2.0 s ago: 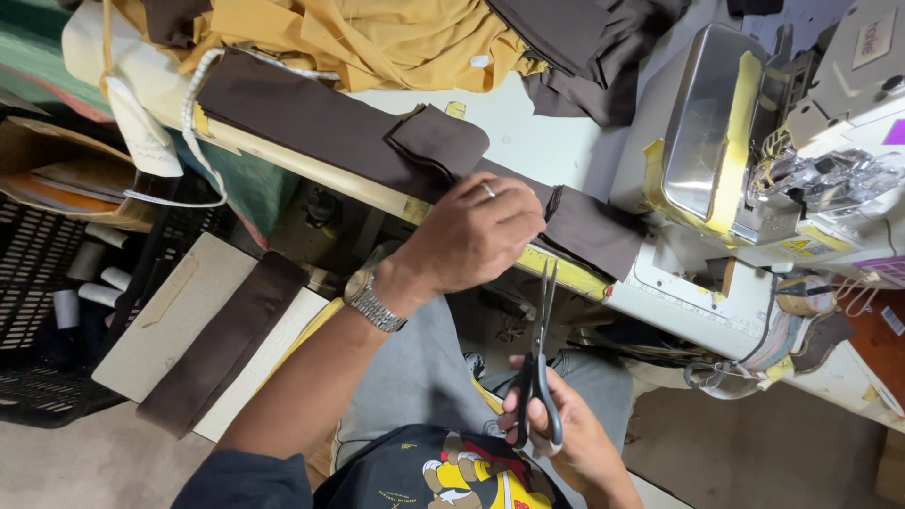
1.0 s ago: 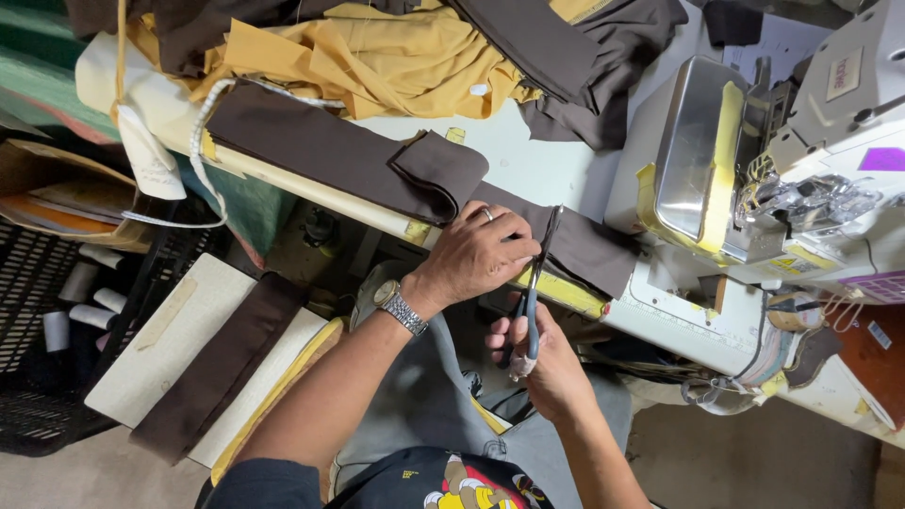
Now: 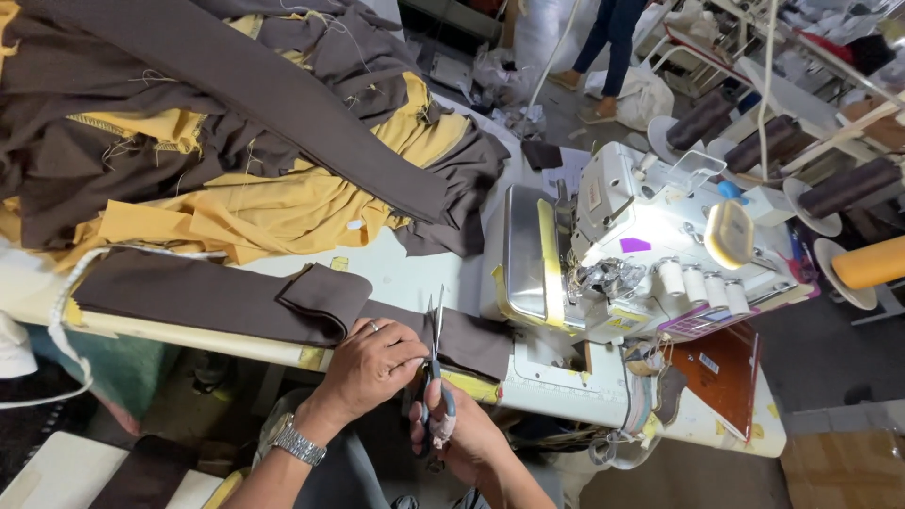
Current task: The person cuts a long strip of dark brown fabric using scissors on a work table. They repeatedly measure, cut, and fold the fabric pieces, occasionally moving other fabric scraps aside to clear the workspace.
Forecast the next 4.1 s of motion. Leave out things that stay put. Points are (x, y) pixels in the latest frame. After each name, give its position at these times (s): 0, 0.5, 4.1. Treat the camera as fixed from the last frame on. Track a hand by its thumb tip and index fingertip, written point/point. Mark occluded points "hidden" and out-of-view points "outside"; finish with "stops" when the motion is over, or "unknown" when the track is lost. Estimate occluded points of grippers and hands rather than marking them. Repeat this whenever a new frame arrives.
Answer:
dark brown fabric strip stack: (262, 304) (264, 306) (194, 316)
left hand: (415, 359)/(422, 358) (418, 365)/(421, 363) (207, 272)/(176, 242)
right hand: (423, 378)/(420, 399) (434, 369)/(422, 396) (552, 460)/(548, 446)

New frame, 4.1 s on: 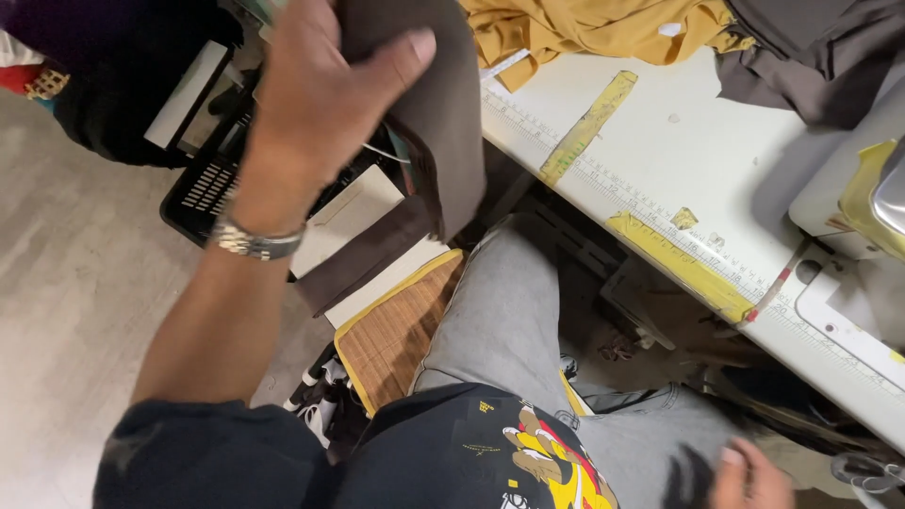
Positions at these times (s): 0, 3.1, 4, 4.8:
dark brown fabric strip stack: (431, 106) hidden (354, 416) (354, 416)
dark brown fabric strip stack: hidden (798, 380) (639, 372) (630, 390)
left hand: (433, 37)/outside outside (633, 431)/(657, 402) (618, 431)/(643, 377)
right hand: (739, 456)/(744, 439) outside/(674, 447) (665, 418)/(745, 397) (664, 454)/(683, 429)

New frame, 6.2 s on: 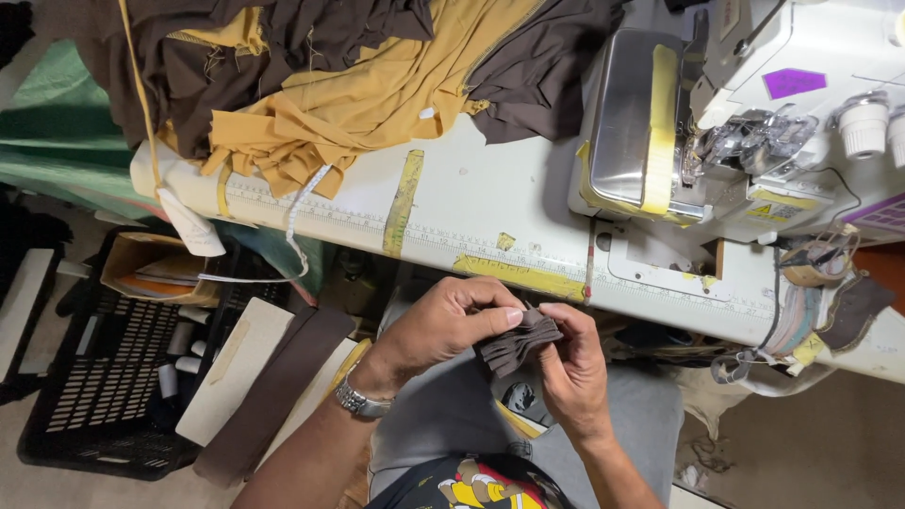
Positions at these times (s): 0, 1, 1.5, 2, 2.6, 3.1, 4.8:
dark brown fabric strip stack: (519, 341) (546, 317) (495, 252) (428, 167) (448, 216) (444, 218) (446, 190)
left hand: (520, 316)/(529, 322) (525, 353)/(520, 322) (585, 195)/(584, 194) (199, 20)/outside (246, 161)/(225, 172) (240, 171)/(222, 160) (276, 144)/(253, 152)
right hand: (541, 339)/(549, 311) (556, 323)/(568, 301) unknown

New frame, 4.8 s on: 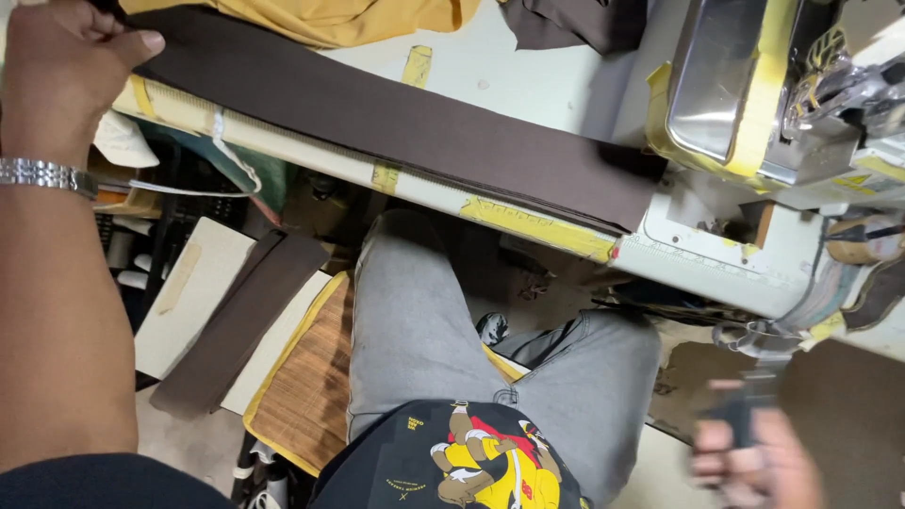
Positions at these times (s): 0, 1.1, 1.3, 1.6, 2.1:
black-handled scissors: (742, 410) (522, 342) (526, 341) (524, 349) (514, 335)
dark brown fabric strip stack: (403, 124) (362, 165) (362, 165) (364, 155) (355, 158)
left hand: (159, 37)/(120, 48) (289, 153)/(278, 142) (472, 232)/(483, 212) (508, 214)/(511, 208) (506, 210)/(510, 210)
right hand: (761, 411)/(736, 401) (521, 394)/(500, 336) (530, 394)/(506, 337) (526, 407)/(505, 348) (509, 394)/(496, 334)

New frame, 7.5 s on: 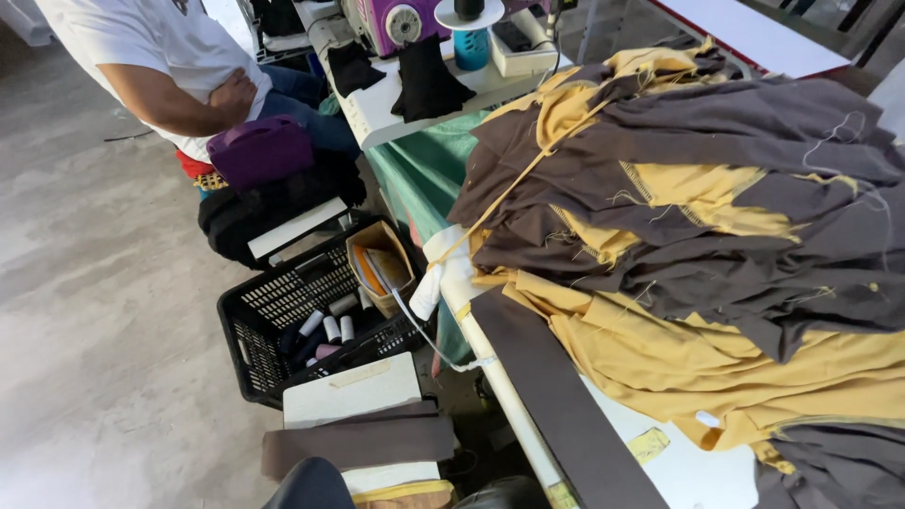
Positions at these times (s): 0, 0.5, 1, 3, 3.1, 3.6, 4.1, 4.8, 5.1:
dark brown fabric strip stack: (559, 403) (559, 403) (559, 403) (559, 403) (559, 403) (651, 351) (643, 346) (648, 339) (646, 338)

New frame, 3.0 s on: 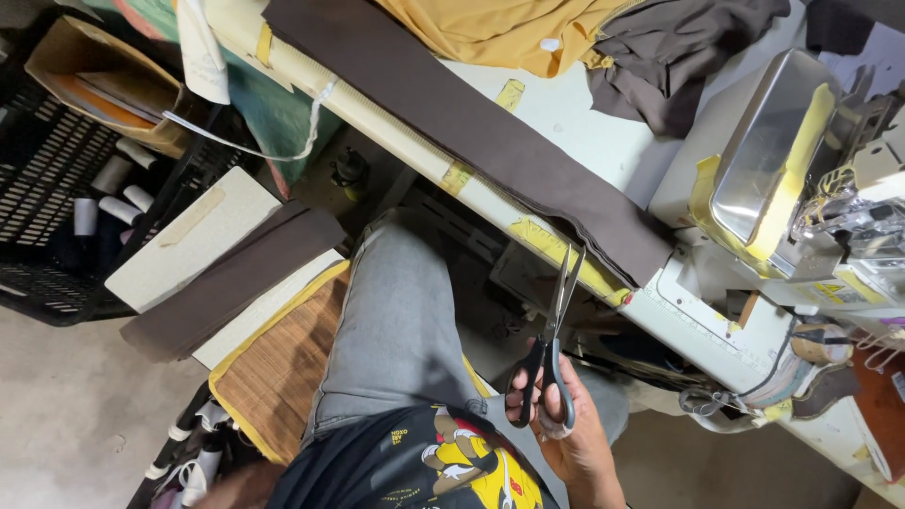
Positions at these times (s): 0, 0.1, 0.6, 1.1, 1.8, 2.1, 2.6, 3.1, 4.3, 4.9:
black-handled scissors: (552, 344) (557, 339) (576, 327) (561, 316) (570, 282) (571, 272) (568, 274) (580, 260) (586, 238) (589, 231)
left hand: (276, 442)/(284, 460) (290, 406)/(288, 396) (569, 234)/(578, 218) (588, 205)/(588, 207) (578, 224)/(587, 220) (578, 224)/(587, 219) (581, 225)/(587, 222) (576, 215)/(587, 222) (578, 214)/(586, 213) (572, 220)/(583, 219)
right hand: (550, 389)/(530, 343) (556, 382)/(535, 339) (576, 372)/(556, 330) (554, 362)/(543, 325) (557, 318)/(547, 288) (561, 295)/(549, 270) (554, 296)/(536, 280) (574, 284)/(542, 270) (591, 252)/(553, 249) (609, 246)/(556, 242)

